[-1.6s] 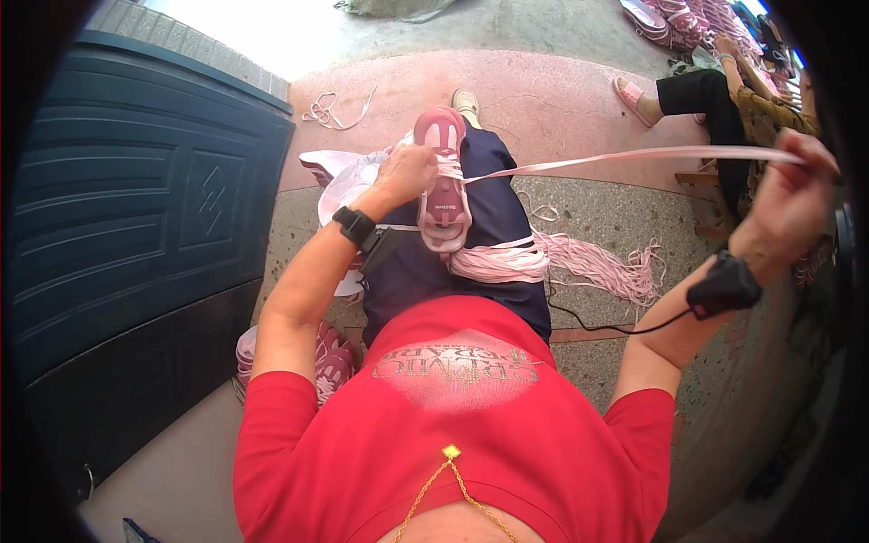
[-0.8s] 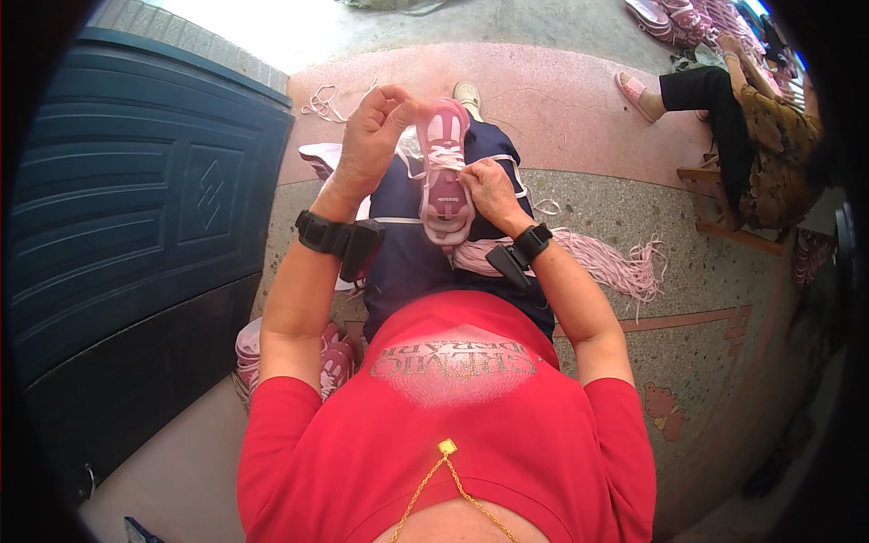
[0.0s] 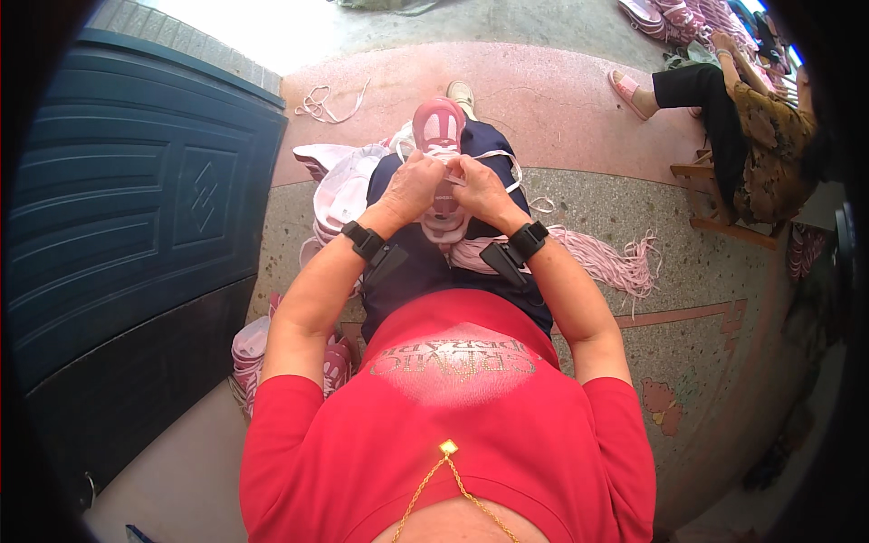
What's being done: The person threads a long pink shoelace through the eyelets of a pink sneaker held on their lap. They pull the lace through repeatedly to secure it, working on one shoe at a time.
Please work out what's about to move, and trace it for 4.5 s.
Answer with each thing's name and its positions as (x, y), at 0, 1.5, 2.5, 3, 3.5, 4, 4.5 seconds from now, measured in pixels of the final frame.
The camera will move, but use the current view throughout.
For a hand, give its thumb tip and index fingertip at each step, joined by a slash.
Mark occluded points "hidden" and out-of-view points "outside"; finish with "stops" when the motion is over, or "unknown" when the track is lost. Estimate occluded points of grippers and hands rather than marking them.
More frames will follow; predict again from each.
left hand: (440, 174)/(437, 172) (451, 167)/(445, 163) (248, 168)/(254, 165) (395, 170)/(396, 178) (453, 174)/(443, 171) (447, 165)/(447, 163) (458, 171)/(446, 168)
right hand: (456, 182)/(454, 161) (461, 183)/(463, 177) (665, 207)/(659, 210) (456, 174)/(450, 169) (463, 167)/(470, 153) (479, 165)/(475, 142) (472, 177)/(477, 161)

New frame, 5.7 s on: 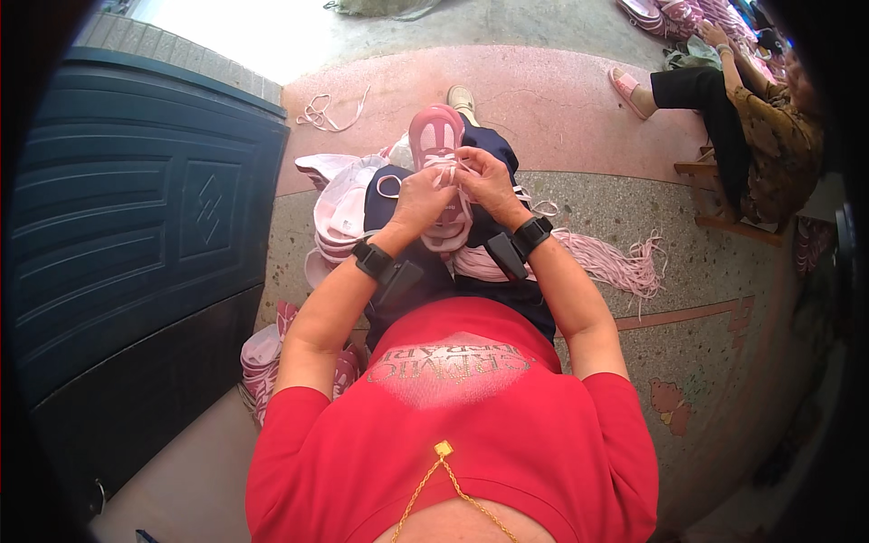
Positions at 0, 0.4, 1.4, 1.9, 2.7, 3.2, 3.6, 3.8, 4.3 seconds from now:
left hand: (454, 184)/(448, 179) (444, 172)/(439, 181) (417, 199)/(408, 199) (430, 197)/(414, 193) (409, 167)/(402, 170) (443, 163)/(432, 170) (415, 169)/(411, 181) (411, 195)/(416, 210) (410, 198)/(407, 197)
right hand: (452, 171)/(453, 153) (455, 173)/(451, 163) (466, 170)/(468, 160) (470, 170)/(475, 161) (473, 177)/(477, 174) (468, 190)/(475, 191) (504, 196)/(506, 192) (506, 193)/(511, 188) (478, 214)/(477, 205)

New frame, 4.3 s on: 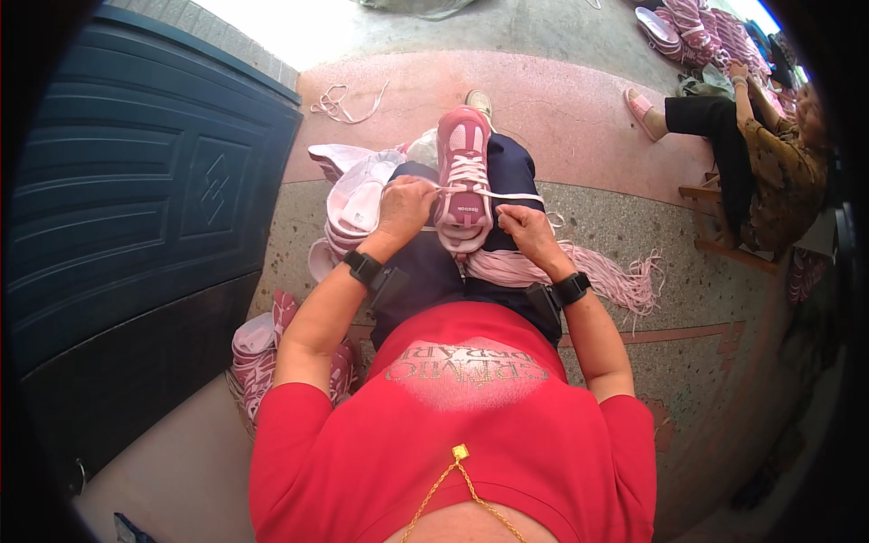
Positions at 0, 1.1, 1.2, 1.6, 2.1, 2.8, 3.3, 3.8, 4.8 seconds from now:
long pink shoelace: (467, 178) (465, 174) (466, 174) (485, 178) (488, 171) (551, 199) (469, 176) stops
left hand: (435, 195)/(431, 193) (446, 200)/(439, 192) (445, 199)/(441, 193) (487, 163)/(484, 155) (501, 160)/(499, 138) (469, 185)/(469, 170) (449, 179)/(444, 172) (432, 168)/(431, 165) (388, 158)/(390, 165)
right hand: (501, 217)/(500, 209) (491, 191)/(497, 189) (488, 196)/(497, 196) (493, 203)/(494, 197) (490, 205)/(488, 191) (804, 212)/(797, 196) (470, 211)/(471, 206) (512, 150)/(519, 166) (513, 205)/(511, 208)

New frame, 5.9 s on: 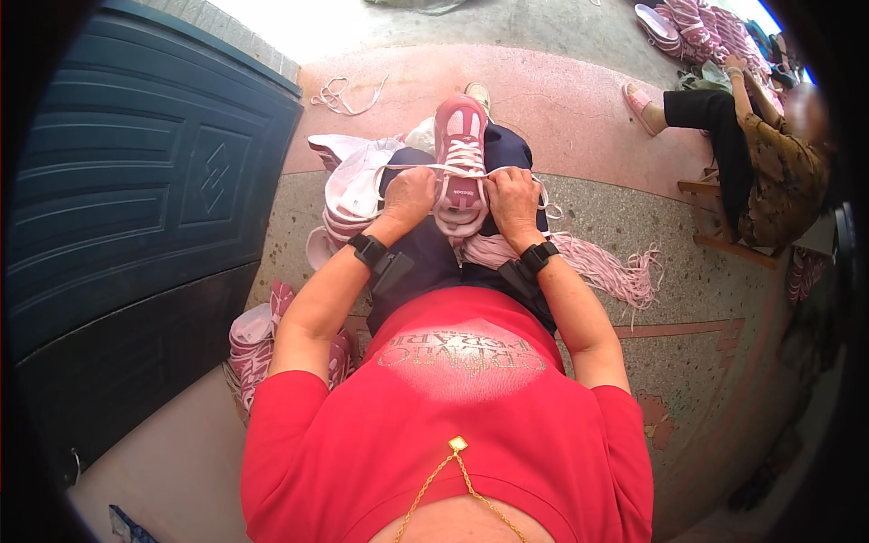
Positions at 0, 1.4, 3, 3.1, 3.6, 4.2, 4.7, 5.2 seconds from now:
left hand: (432, 176)/(428, 180) (463, 163)/(455, 159) (425, 160)/(432, 152) (437, 161)/(441, 153) (440, 132)/(451, 139) (419, 192)/(424, 190) (419, 190)/(418, 191) (424, 180)/(421, 181)
right hand: (485, 182)/(491, 179) (481, 192)/(479, 183) (512, 162)/(503, 164) (617, 130)/(599, 131) (644, 99)/(630, 94) (491, 209)/(488, 203) (491, 190)/(492, 192) (485, 193)/(486, 186)

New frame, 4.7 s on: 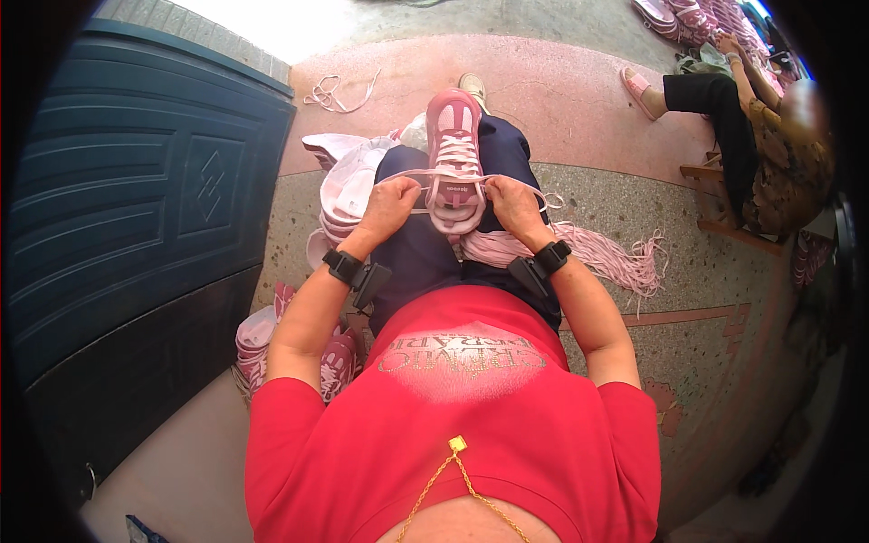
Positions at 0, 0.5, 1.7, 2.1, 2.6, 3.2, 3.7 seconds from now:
pink sneaker upper: (455, 163) (454, 162) (453, 161) (440, 152) (440, 152) (440, 152) (471, 169)
pink sneaker upper with white lining: (350, 170) (350, 170) (350, 170) (350, 170) (354, 165) (295, 226) (405, 197)
left hand: (416, 188)/(416, 189) (421, 178)/(418, 179) (442, 170)/(442, 165) (377, 127)/(372, 126) (340, 184)/(331, 182) (353, 230)/(344, 230) (424, 189)/(415, 190)
right hand: (491, 185)/(491, 187) (484, 189)/(485, 182) (474, 175)/(471, 168) (509, 132)/(517, 120) (558, 173)/(558, 164) (343, 210)/(336, 207) (480, 182)/(449, 169)

